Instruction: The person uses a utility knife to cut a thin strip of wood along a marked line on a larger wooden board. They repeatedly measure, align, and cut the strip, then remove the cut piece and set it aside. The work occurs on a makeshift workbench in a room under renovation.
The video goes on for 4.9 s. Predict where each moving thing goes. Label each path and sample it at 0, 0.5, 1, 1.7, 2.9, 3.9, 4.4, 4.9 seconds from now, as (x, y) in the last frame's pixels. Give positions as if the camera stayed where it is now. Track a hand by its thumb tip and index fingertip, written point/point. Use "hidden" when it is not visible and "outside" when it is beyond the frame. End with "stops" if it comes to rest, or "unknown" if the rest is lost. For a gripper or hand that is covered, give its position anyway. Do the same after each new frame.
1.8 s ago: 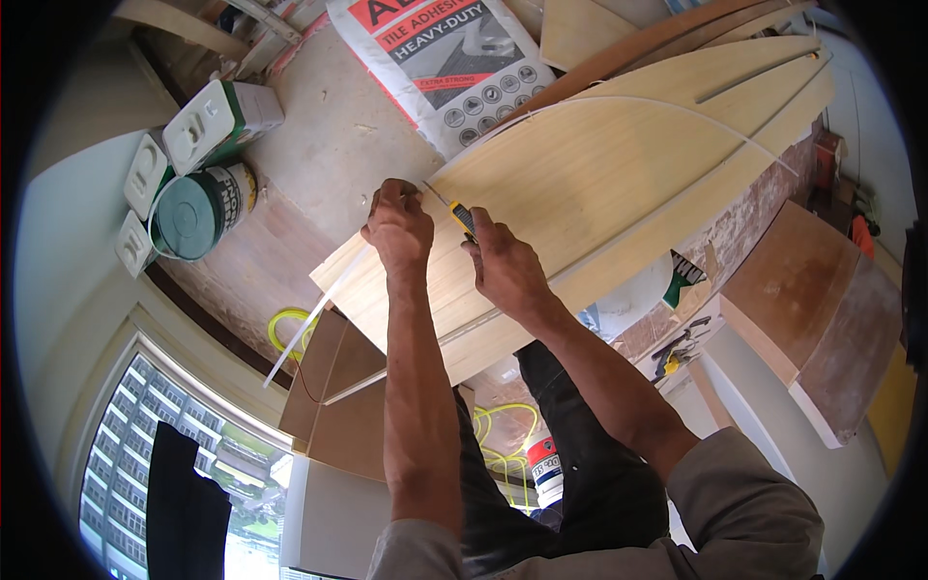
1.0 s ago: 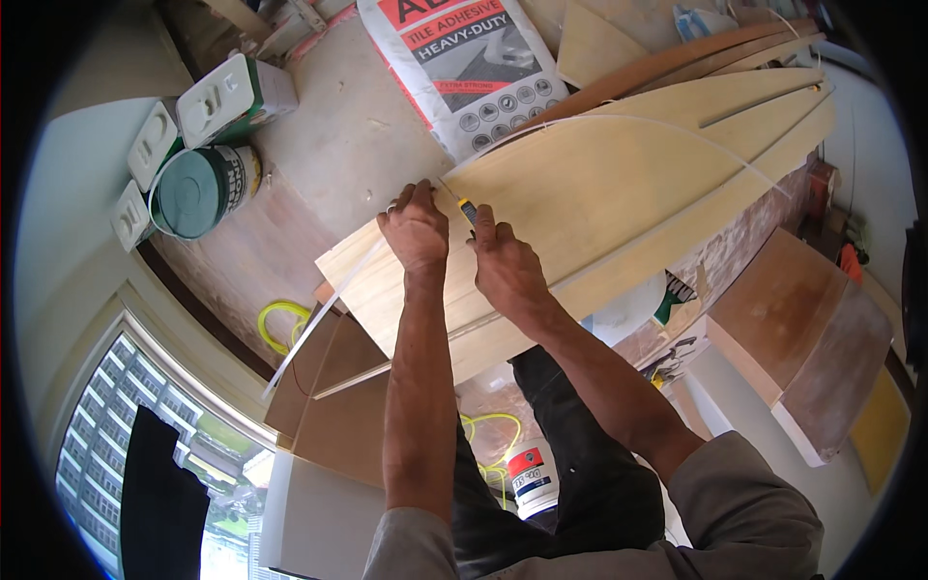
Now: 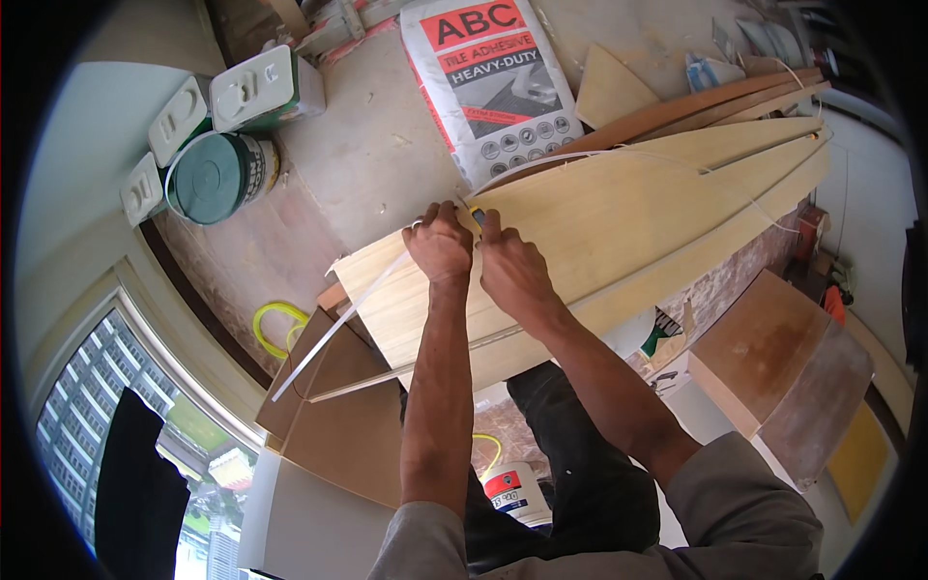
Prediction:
yellow utility knife: (477, 216) (478, 208) (479, 214) (518, 227) (509, 237) (505, 228) (492, 209) (498, 233)
long white plastic strip: (573, 154) (578, 144) (577, 135) (574, 120) (586, 155) stops
right hand: (486, 247)/(495, 216) (488, 240)/(494, 212) (492, 246)/(500, 217) (527, 257)/(535, 218) (509, 262)/(523, 229) (507, 253)/(520, 229) (495, 229)/(508, 218) (500, 260)/(515, 229)

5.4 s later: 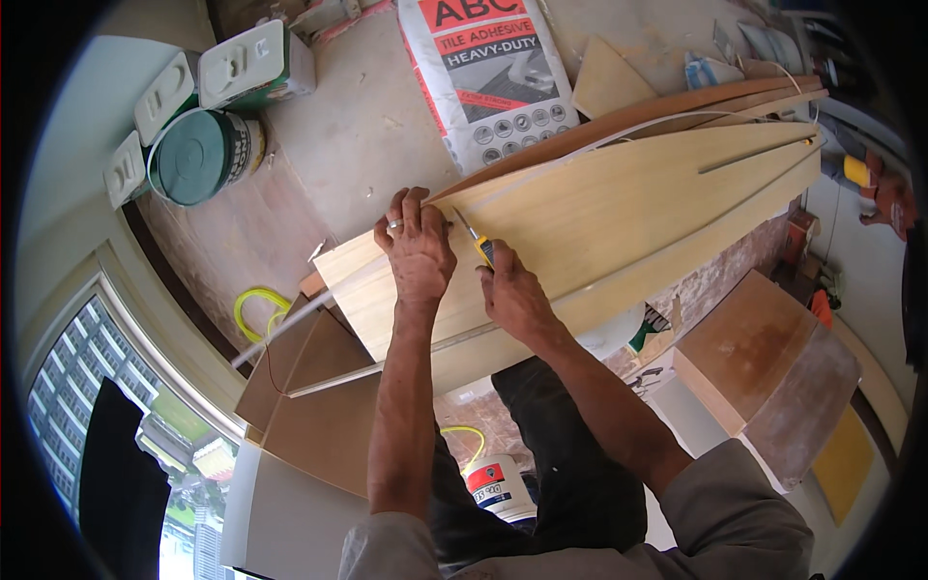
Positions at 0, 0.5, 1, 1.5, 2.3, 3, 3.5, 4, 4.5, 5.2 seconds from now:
yellow utility knife: (484, 248) (466, 233) (468, 235) (462, 224) (460, 222) (463, 222) (525, 233) (561, 237) (592, 223) (592, 197)
long white plastic strip: (566, 157) (561, 149) (568, 149) (569, 148) (629, 117) stops
short white plastic strip: hidden hidden hidden hidden (325, 276) (313, 285) (282, 364) (289, 443) (317, 447) (349, 451)
left hand: (442, 224)/(437, 213) (427, 204)/(423, 194) (433, 211)/(434, 206) (433, 207)/(437, 203) (429, 202)/(430, 201) (425, 217)/(425, 203) (349, 329)/(346, 311) (310, 442)/(308, 434) (367, 449)/(370, 439) (429, 438)/(429, 431)
right hand: (482, 273)/(496, 242) (464, 256)/(483, 230) (462, 261)/(483, 237) (461, 254)/(478, 236) (461, 251)/(475, 238) (466, 243)/(480, 232) (521, 244)/(522, 232) (574, 246)/(564, 239) (593, 240)/(587, 226) (601, 221)/(604, 216)

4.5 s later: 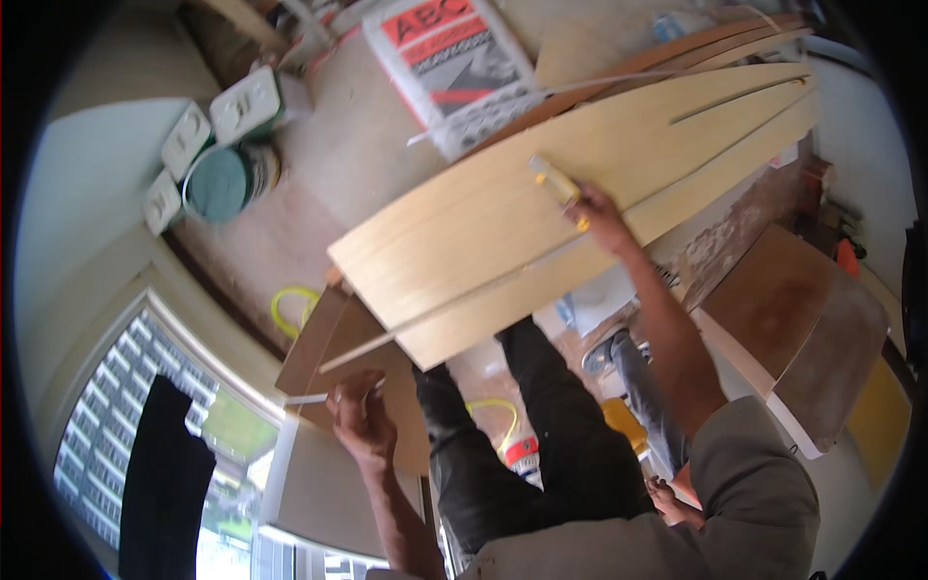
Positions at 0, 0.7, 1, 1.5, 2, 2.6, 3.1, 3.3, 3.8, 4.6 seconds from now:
yellow utility knife: (560, 187) (558, 164) (571, 167) (564, 162) (572, 219) outside outside hidden outside outside
short white plastic strip: (331, 396) (358, 400) (369, 401) (372, 401) (384, 442) outside outside outside (699, 578) outside
left hand: (373, 396)/(372, 386) (428, 389)/(428, 382) (432, 390)/(434, 384) (438, 388)/(443, 382) (462, 422)/(453, 413) outside outside unknown
right hand: (562, 202)/(557, 191) (569, 184)/(574, 179) (567, 182)/(583, 183) (571, 181)/(584, 179) (584, 232)/(593, 232) outside outside outside (706, 574)/(694, 569) outside/(646, 572)

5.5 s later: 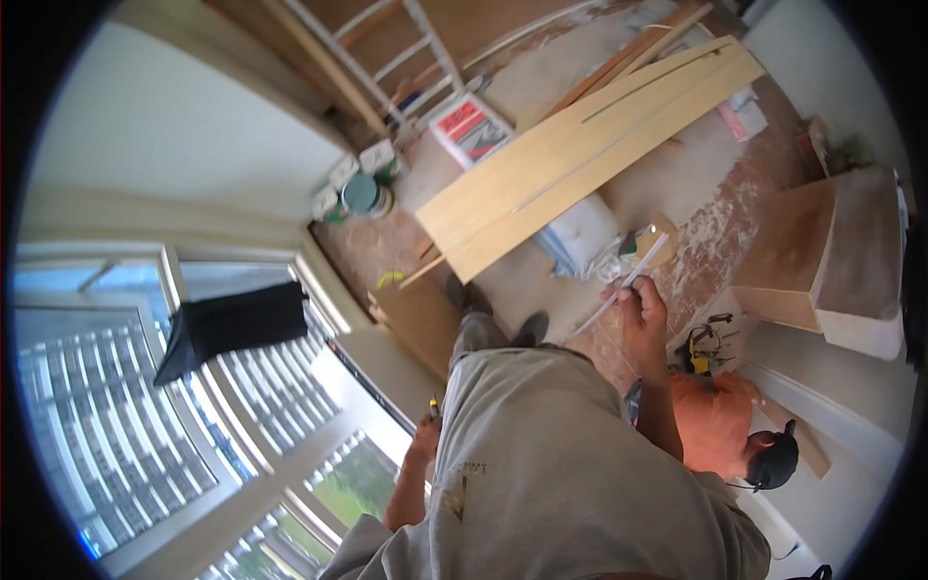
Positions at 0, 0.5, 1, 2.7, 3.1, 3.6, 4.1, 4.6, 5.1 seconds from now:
short white plastic strip: (624, 283) (572, 281) (561, 277) (386, 259) (394, 285) (439, 297) (433, 278) stops
long LED strip channel with red wire: (570, 171) (570, 171) (570, 171) (570, 171) (570, 171) (570, 171) (570, 171) (492, 231) (494, 227)
left hand: (434, 432)/(434, 423) (459, 487)/(461, 473) (461, 480)/(461, 469) (382, 300)/(385, 301) (361, 308)/(361, 303) (422, 320)/(418, 318) (409, 295)/(415, 298) stops
right hand: (613, 289)/(609, 286) (572, 283)/(567, 279) (560, 284)/(557, 280) (417, 254)/(406, 243) (446, 262)/(445, 257) (483, 261)/(481, 258) (473, 240)/(467, 236) stops

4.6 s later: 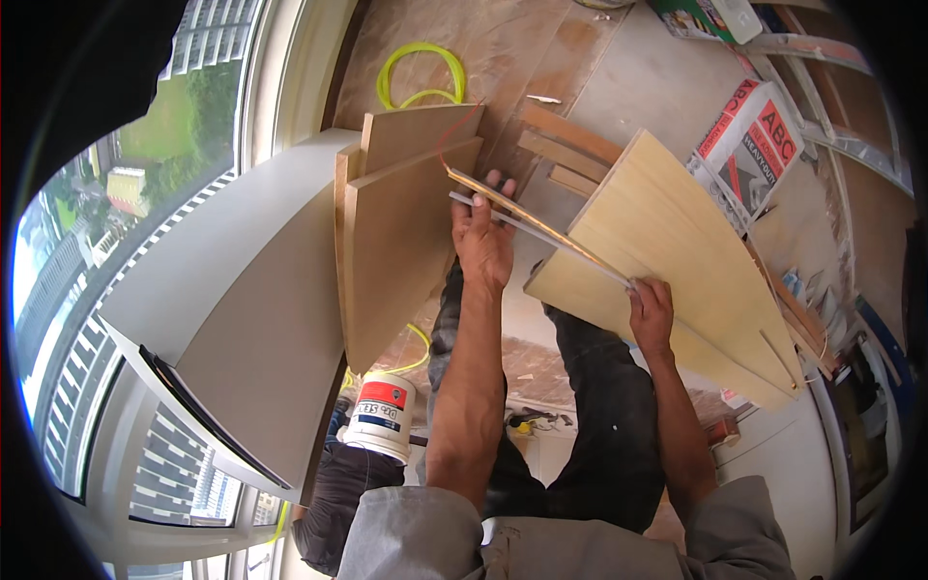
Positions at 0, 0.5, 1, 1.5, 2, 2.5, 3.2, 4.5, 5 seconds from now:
short white plastic strip: (544, 236) (536, 230) (551, 226) (553, 225) (561, 221) (574, 216) (569, 223) (553, 222) (542, 223)
long LED strip channel with red wire: (638, 287) (647, 287) (650, 293) (648, 293) (651, 290) (667, 288) (659, 290) (655, 291) (636, 289)
left hand: (479, 194)/(474, 179) (481, 194)/(476, 187) (492, 192)/(487, 193) (497, 187)/(487, 184) (526, 197)/(509, 182) (452, 287)/(457, 261) (456, 326)/(458, 316) (479, 171)/(485, 162) (459, 173)/(459, 163)

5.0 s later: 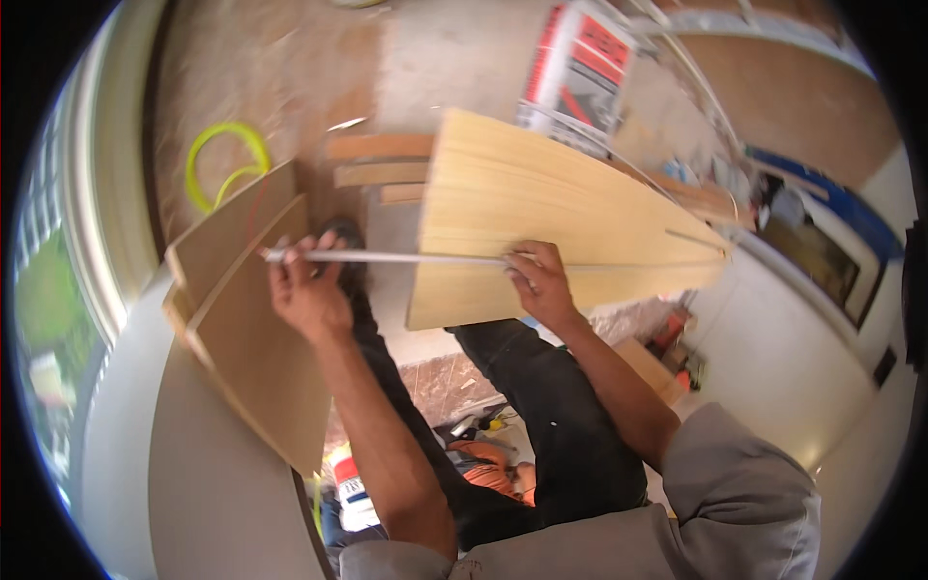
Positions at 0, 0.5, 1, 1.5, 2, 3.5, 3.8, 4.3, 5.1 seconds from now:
short white plastic strip: (392, 257) (395, 261) (394, 258) (447, 260) (450, 255) (496, 335) (492, 335) (482, 339) (529, 381)
long LED strip channel with red wire: (522, 262) (548, 266) (531, 268) (536, 268) (527, 265) (534, 285) (533, 283) (538, 276) (614, 293)
left hand: (289, 251)/(287, 238) (255, 255)/(259, 241) (216, 241)/(226, 236) (456, 271)/(468, 259) (465, 266)/(483, 257) (499, 317)/(487, 325) (504, 319)/(491, 329) (499, 318)/(487, 324) (527, 397)/(510, 412)
right hand: (515, 272)/(509, 259) (511, 266)/(490, 286) (511, 253)/(492, 273) (503, 255)/(486, 276) (501, 253)/(483, 270) (530, 290)/(508, 298) (516, 288)/(501, 296) (506, 293)/(490, 310) (557, 335)/(533, 349)

